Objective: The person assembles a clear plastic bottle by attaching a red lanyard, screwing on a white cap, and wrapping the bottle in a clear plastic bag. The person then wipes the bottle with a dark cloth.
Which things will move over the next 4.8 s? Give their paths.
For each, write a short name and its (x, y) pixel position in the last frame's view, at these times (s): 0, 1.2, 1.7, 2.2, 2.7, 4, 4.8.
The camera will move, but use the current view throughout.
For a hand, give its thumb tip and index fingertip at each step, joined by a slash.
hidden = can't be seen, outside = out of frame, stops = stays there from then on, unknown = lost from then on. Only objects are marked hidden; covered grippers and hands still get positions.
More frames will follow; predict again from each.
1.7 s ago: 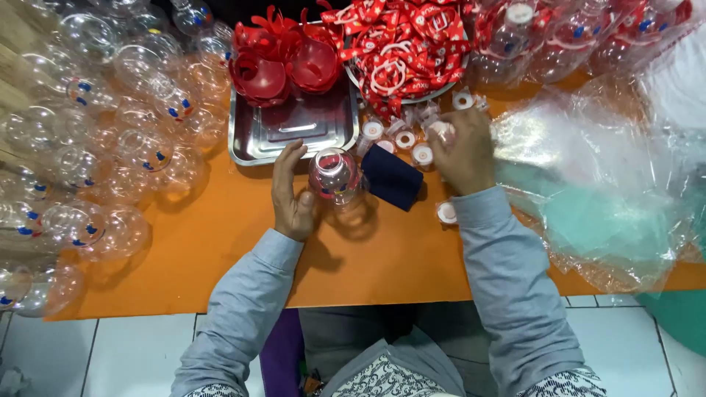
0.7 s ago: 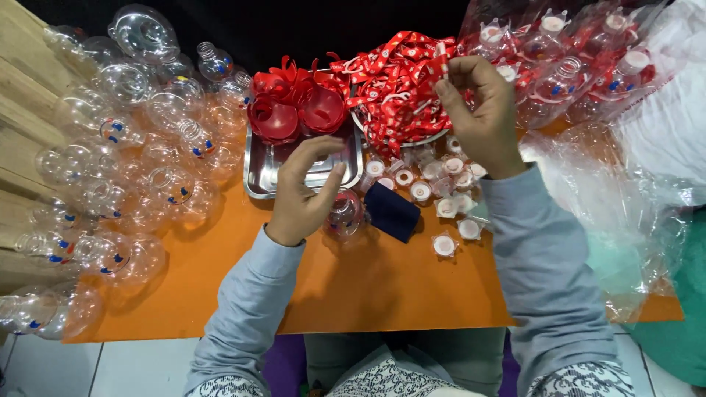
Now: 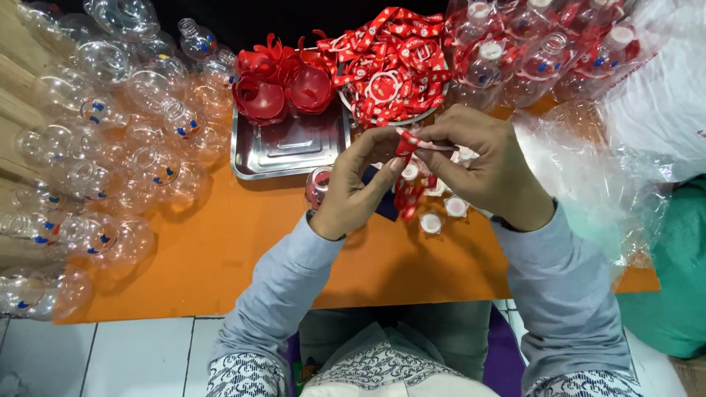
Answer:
red lanyard with pink ring: (409, 165) (406, 181) (365, 229) (351, 245) (356, 248) (356, 239) (346, 226)
left hand: (400, 161)/(404, 134) (376, 218)/(377, 187) (342, 241)/(344, 220) (343, 247)/(344, 229) (342, 246)/(344, 240) (290, 260)/(286, 229) (270, 241)/(268, 222)
right hand: (417, 152)/(414, 136) (462, 135)/(430, 132) (379, 240)/(391, 191) (356, 250)/(351, 228) (360, 254)/(357, 234) (402, 224)/(401, 203) (399, 216)/(403, 197)

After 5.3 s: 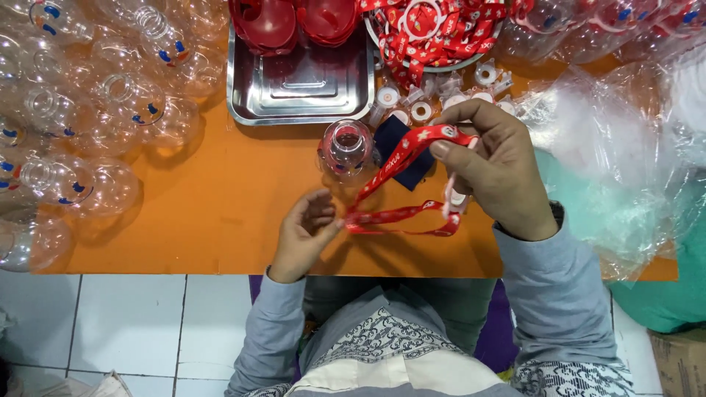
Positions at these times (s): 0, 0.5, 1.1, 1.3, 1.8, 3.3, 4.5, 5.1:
red lanyard with pink ring: (406, 185) (427, 148) (436, 146) (438, 163) (467, 165) (400, 217) (378, 182) (361, 197)
left hand: (345, 224)/(327, 191) (424, 209)/(428, 202) (432, 216)/(432, 209) (419, 188)/(364, 130) (362, 198)/(366, 179) (375, 195)/(385, 192) (313, 160)/(326, 160) (337, 173)/(346, 168)
right hand: (436, 148)/(437, 124) (416, 117)/(432, 97) (422, 109)/(440, 91) (425, 148)/(426, 119) (541, 153)/(533, 98) (421, 199)/(402, 196) (441, 193)/(435, 182) (383, 170)/(388, 177)

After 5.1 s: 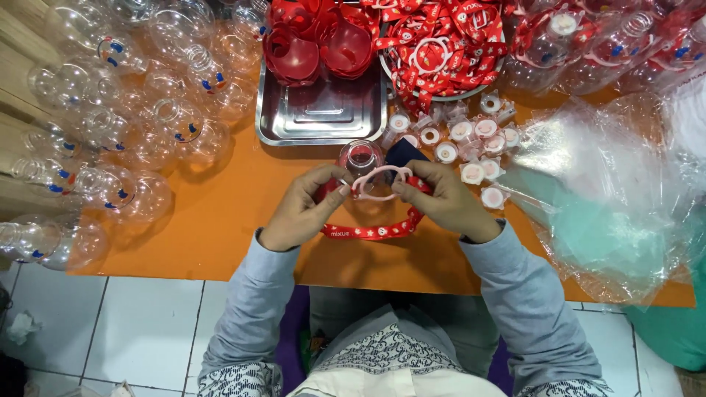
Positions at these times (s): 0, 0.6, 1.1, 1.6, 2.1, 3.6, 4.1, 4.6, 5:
red lanyard with pink ring: (373, 210) (366, 208) (364, 204) (364, 200) (367, 202) (376, 207) (382, 209) (386, 209) (389, 212)
left hand: (352, 186)/(360, 183) (349, 179)/(353, 191) (340, 166)/(338, 166) (349, 156)/(345, 145) (337, 145)/(332, 163) (331, 173)/(336, 178) (387, 194)/(355, 132) (387, 193)/(350, 138) (390, 194)/(352, 138)
right hand: (394, 186)/(399, 193) (390, 175)/(397, 193) (370, 167)/(379, 180) (373, 146)/(375, 159) (381, 144)/(388, 169) (399, 154)/(398, 179) (391, 154)/(399, 168) (388, 167)/(391, 180) (390, 173)/(392, 177)

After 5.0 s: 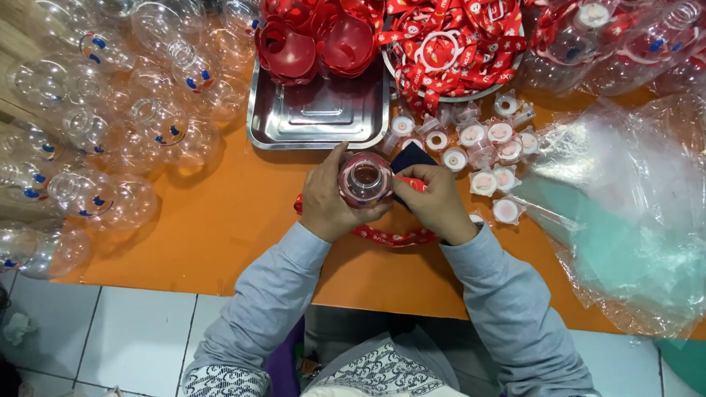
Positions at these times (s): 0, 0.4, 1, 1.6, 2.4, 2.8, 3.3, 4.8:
clear plastic bottle with red insert: (365, 180) (368, 183) (364, 175) (372, 171) (376, 171) (387, 163) (383, 168) (383, 181)
red lanyard with pink ring: (388, 226) (390, 224) (399, 205) (383, 215) (425, 206) (425, 194) (412, 198) (408, 213)
white cap with clear rim: hidden hidden hidden hidden (524, 148) (481, 140) (506, 133) (449, 183)
left hand: (390, 206)/(348, 144) (394, 208)/(351, 143) (394, 202)/(354, 145) (391, 203)/(362, 144) (393, 207)/(362, 147) (416, 188)/(387, 139) (403, 190)/(376, 138) (397, 210)/(382, 151)
right hand: (391, 183)/(393, 187) (404, 166)/(402, 173) (416, 153)/(418, 166) (372, 195)/(393, 145) (500, 132)/(528, 130) (465, 157)/(494, 143) (490, 134)/(518, 115) (448, 203)/(462, 170)

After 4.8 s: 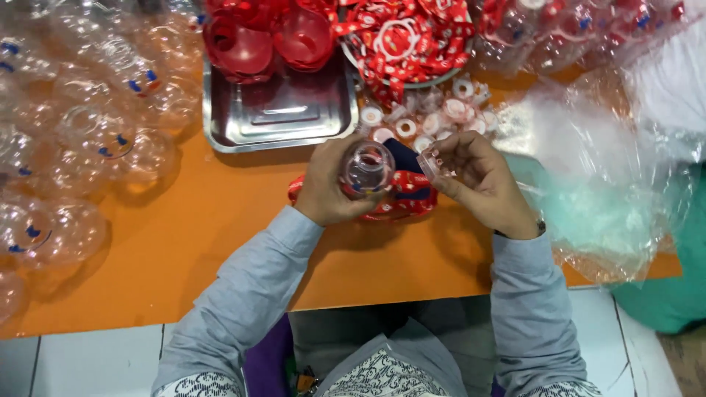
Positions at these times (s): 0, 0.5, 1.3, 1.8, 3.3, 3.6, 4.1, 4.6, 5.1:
red lanyard with pink ring: (397, 198) (384, 209) stops
white cap with clear rim: (434, 163) (374, 159) (373, 156) (373, 158) (376, 156) stops
right hand: (436, 182)/(444, 149) (373, 168)/(357, 139) (369, 174)/(351, 118) (372, 174)/(368, 101) (366, 171)/(401, 88) (362, 173)/(407, 91) (370, 175)/(404, 96) (368, 173)/(400, 99) (363, 175)/(406, 94)

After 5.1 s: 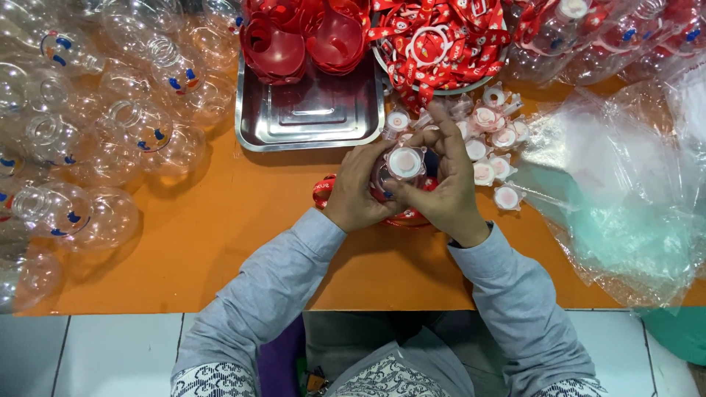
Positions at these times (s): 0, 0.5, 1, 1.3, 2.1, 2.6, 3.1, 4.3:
clear plastic bottle with red insert: (395, 175) (394, 175) (393, 174) (381, 175) (373, 179) (370, 173) (372, 172) (385, 173)
white cap with clear rim: (404, 162) (404, 162) (417, 149) (483, 119) hidden hidden hidden hidden
white cap with clear rim: hidden hidden hidden (411, 142) (411, 142) (414, 137) (416, 131) (396, 153)
left hand: (407, 196)/(394, 143) (407, 197)/(391, 143) (412, 198)/(394, 142) (401, 204)/(389, 142) (384, 207)/(385, 150) (383, 202)/(383, 147) (383, 200)/(380, 145) (409, 196)/(387, 142)
right hand: (388, 181)/(436, 102) (389, 183)/(434, 106) (401, 169)/(439, 102) (472, 132)/(499, 92) (433, 143)/(438, 134) (389, 155)/(402, 128) (406, 151)/(426, 112) (383, 184)/(402, 134)

